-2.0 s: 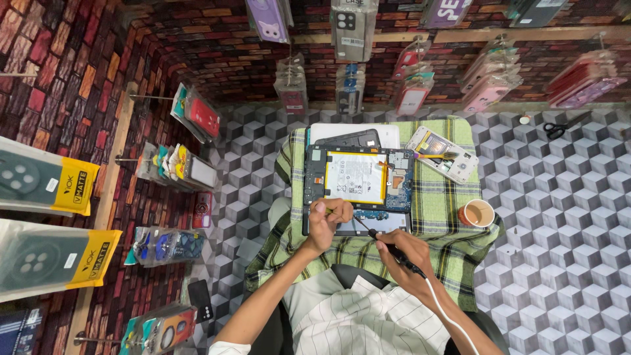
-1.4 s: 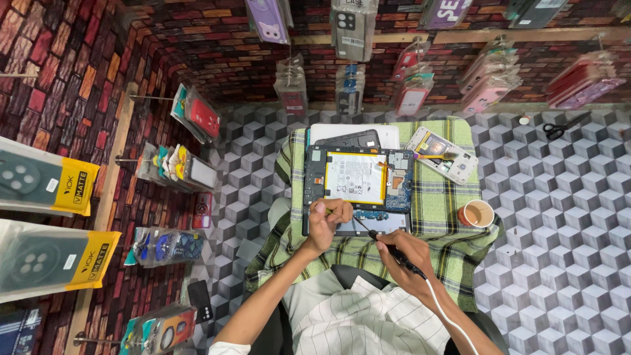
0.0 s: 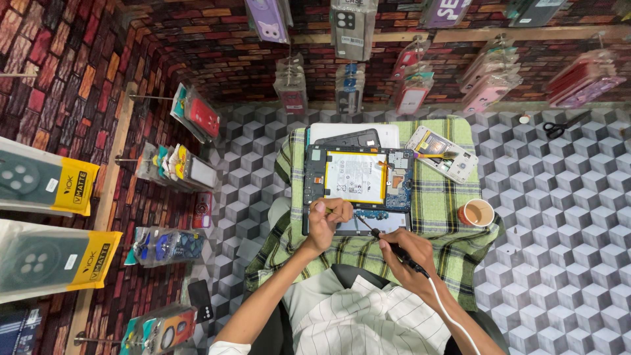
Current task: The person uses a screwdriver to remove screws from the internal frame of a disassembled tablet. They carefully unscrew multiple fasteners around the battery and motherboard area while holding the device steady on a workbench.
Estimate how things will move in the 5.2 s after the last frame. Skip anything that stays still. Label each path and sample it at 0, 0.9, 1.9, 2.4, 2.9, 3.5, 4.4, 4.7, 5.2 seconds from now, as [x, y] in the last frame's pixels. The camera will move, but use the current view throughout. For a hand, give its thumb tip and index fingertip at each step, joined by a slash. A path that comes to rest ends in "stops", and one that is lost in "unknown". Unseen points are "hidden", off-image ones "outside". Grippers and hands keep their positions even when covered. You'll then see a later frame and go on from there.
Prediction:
black soldering iron with white cord: [400, 253] [400, 253] [403, 251] [402, 252] [406, 251] [417, 247] [417, 245] [424, 242] [424, 243]
right hand: [381, 241]/[385, 241] [381, 242]/[384, 240] [384, 240]/[387, 239] [383, 240]/[387, 240] [387, 239]/[390, 238] [397, 235]/[401, 235] [397, 233]/[401, 234] [403, 230]/[408, 232] [404, 232]/[408, 233]

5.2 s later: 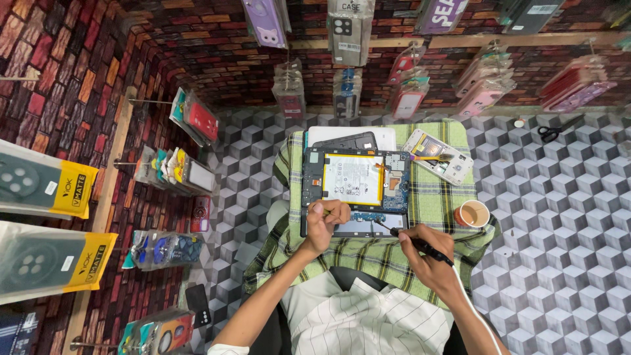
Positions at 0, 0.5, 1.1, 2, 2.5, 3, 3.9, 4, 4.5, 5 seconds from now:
black soldering iron with white cord: [422, 246] [422, 246] [420, 246] [421, 246] [424, 246] [435, 241] stops
right hand: [401, 234]/[406, 236] [402, 234]/[405, 237] [401, 234]/[405, 236] [402, 234]/[405, 236] [404, 233]/[408, 235] [414, 229]/[417, 234] stops

